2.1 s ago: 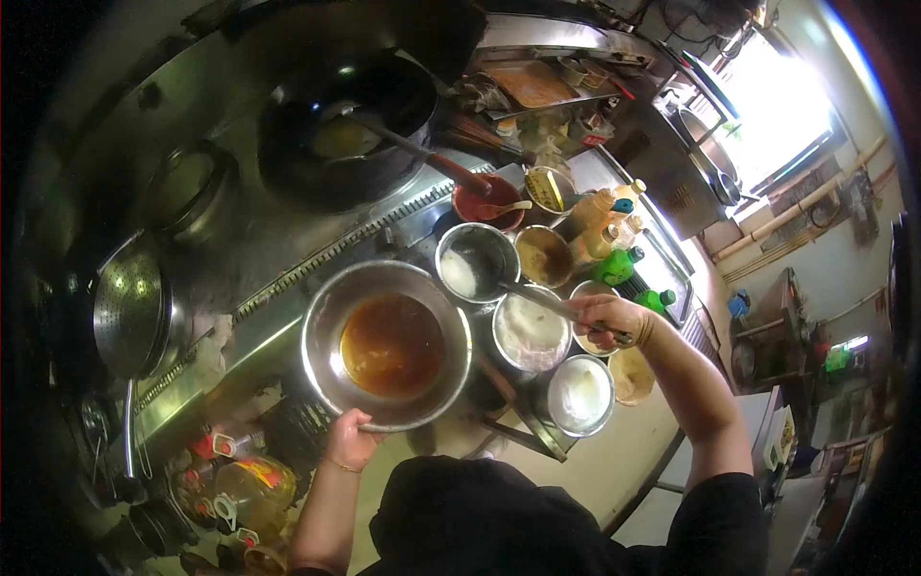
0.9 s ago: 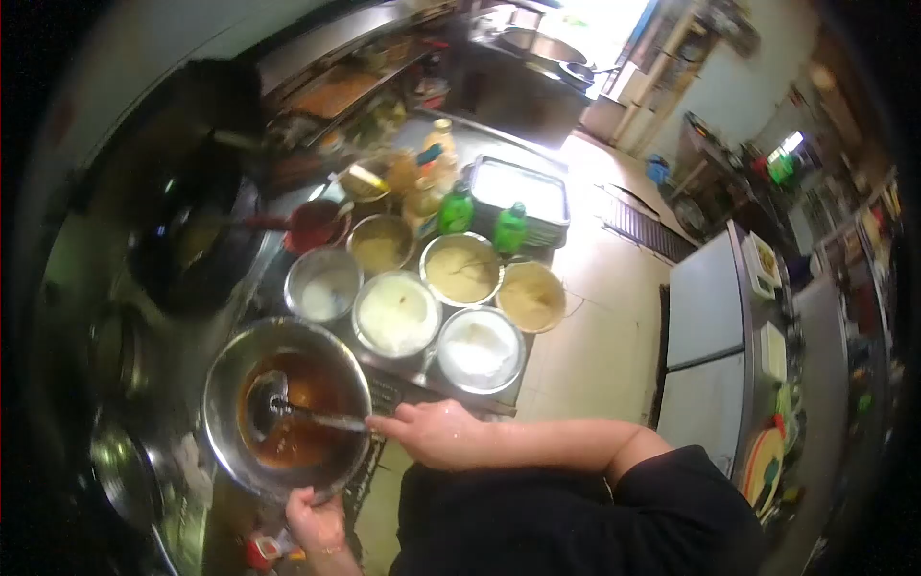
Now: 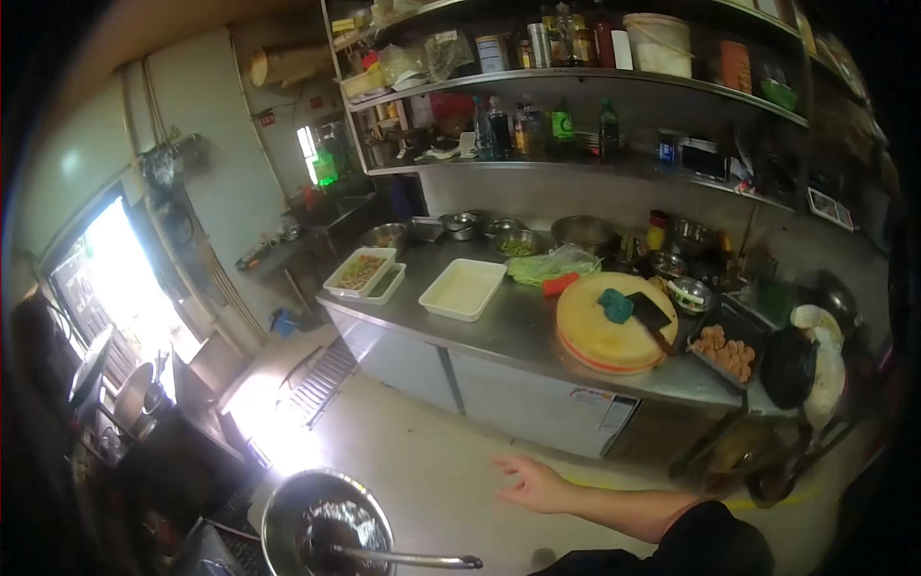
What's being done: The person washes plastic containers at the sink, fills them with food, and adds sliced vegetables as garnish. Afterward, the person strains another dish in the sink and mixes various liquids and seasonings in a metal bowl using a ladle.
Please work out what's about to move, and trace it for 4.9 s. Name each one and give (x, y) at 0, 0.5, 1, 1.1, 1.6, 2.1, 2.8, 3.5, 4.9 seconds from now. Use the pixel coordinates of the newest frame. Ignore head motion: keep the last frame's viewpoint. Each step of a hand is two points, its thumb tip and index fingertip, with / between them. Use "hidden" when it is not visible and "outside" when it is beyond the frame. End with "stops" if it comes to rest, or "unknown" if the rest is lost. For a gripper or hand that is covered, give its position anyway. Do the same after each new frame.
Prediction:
stainless steel mixing bowl: (363, 544) (407, 333) (432, 265) (436, 260) (454, 259) (459, 256) (467, 258) (459, 248) (531, 285)
long metal ladle: (387, 547) (440, 348) (450, 276) (454, 269) (470, 257) (473, 255) (481, 260) (473, 250) (549, 286)
clear bottle of dark sauce: (498, 130) (498, 130) (495, 121) (489, 127) (490, 219) (500, 233) (510, 232) (497, 162) hidden

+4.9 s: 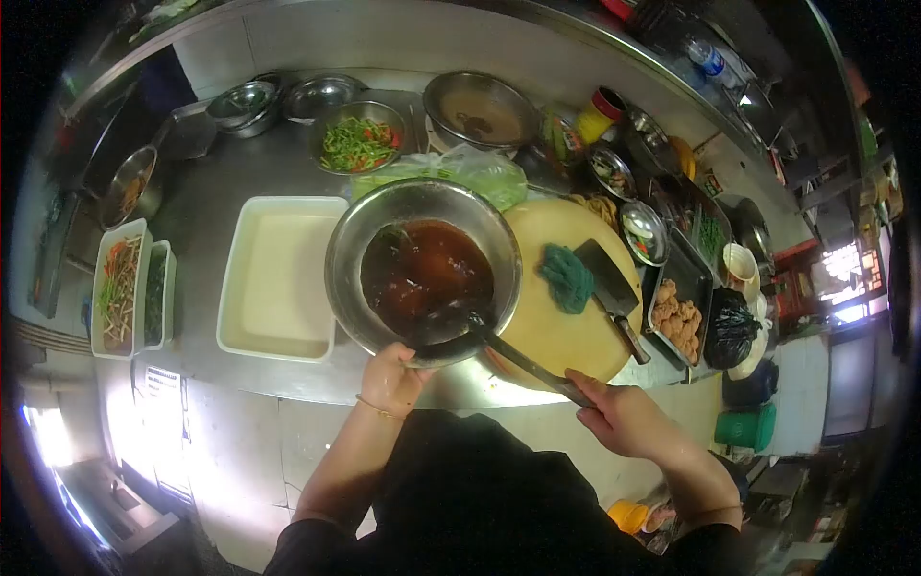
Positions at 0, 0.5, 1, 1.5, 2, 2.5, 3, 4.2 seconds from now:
stainless steel mixing bowl: (423, 271) (411, 305) (369, 298) stops
long metal ladle: (507, 350) (458, 317) (457, 353) (415, 343) (448, 337) (451, 358) (449, 294) (440, 298)
left hand: (410, 349)/(418, 322) (407, 388)/(413, 361) (369, 368)/(370, 348) (381, 369)/(381, 352) (339, 381)/(321, 373) (345, 378)/(325, 365) (362, 380)/(325, 369) (369, 378)/(342, 367)
right hand: (583, 416)/(573, 373) (519, 369)/(508, 333) (520, 396)/(505, 366) (462, 373)/(446, 344) (485, 381)/(475, 359) (479, 394)/(467, 390) (503, 349)/(493, 320) (507, 378)/(488, 349)

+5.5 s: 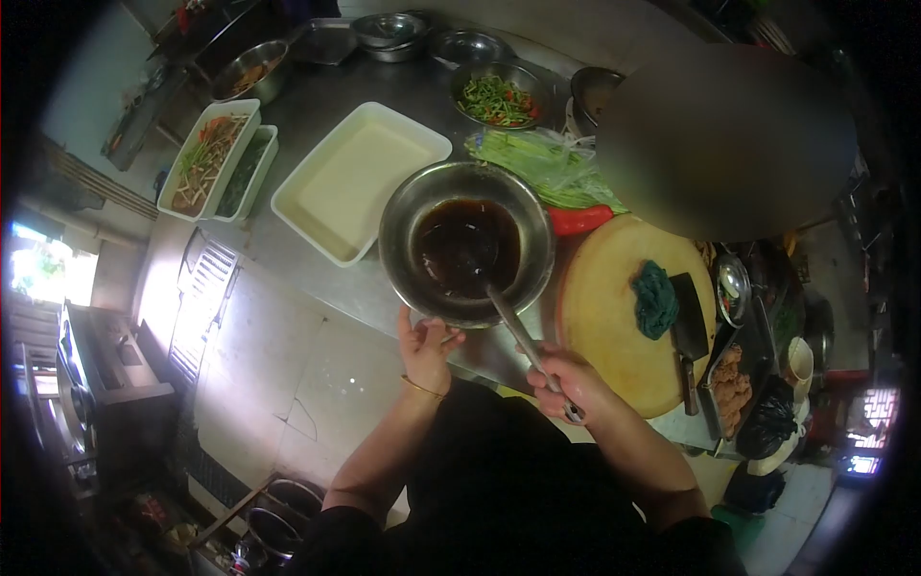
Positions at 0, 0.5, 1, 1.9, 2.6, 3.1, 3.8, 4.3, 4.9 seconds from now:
long metal ladle: (511, 320) (567, 274) (537, 294) (547, 329) (557, 322) (579, 323) (579, 287) (578, 292) (570, 282)
green bottle with bright green label: outside outside outside outside outside outside (383, 174) (369, 167) (340, 190)
left hand: (439, 321)/(411, 299) (433, 335)/(408, 307) (418, 338)/(405, 311) (519, 304)/(520, 276) (806, 82)/(787, 44) unknown
right hand: (542, 364)/(524, 351) (595, 373)/(588, 335) (567, 362)/(568, 330) (588, 378)/(562, 363) (575, 379)/(579, 345) (594, 387)/(597, 351) (597, 350)/(597, 317) (596, 354)/(595, 321) (585, 344)/(585, 310)

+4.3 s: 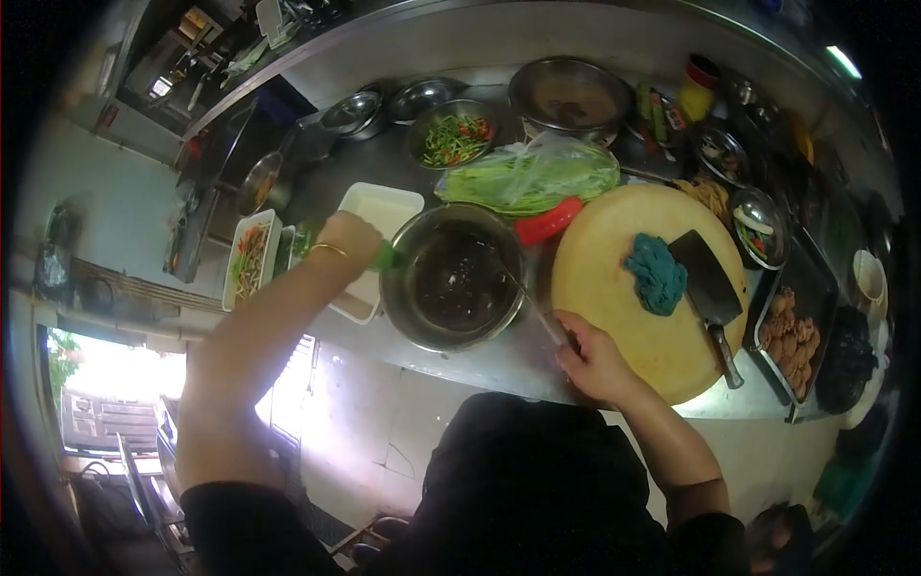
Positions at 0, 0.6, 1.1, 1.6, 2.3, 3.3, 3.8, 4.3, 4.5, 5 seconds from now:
long metal ladle: (528, 297) (522, 289) (524, 286) (526, 281) (521, 276) (474, 285) (498, 317) (484, 328) (470, 295) (494, 311)
green bottle with bright green label: (340, 249) (319, 275) (325, 277) (333, 272) (302, 290) outside outside hidden hidden hidden
left hand: (359, 258)/(360, 256) (346, 277)/(345, 278) (353, 279)/(356, 276) (350, 274)/(351, 273) (327, 289)/(329, 287) outside outside (348, 300)/(331, 284) (379, 351)/(360, 332) (402, 329)/(390, 307)
right hand: (561, 351)/(558, 319) (551, 344)/(549, 311) (558, 340)/(552, 307) (563, 340)/(557, 309) (556, 328)/(550, 298) (505, 331)/(505, 303) (534, 374)/(530, 348) (531, 370)/(517, 344) (513, 338)/(500, 310) (524, 361)/(524, 333)

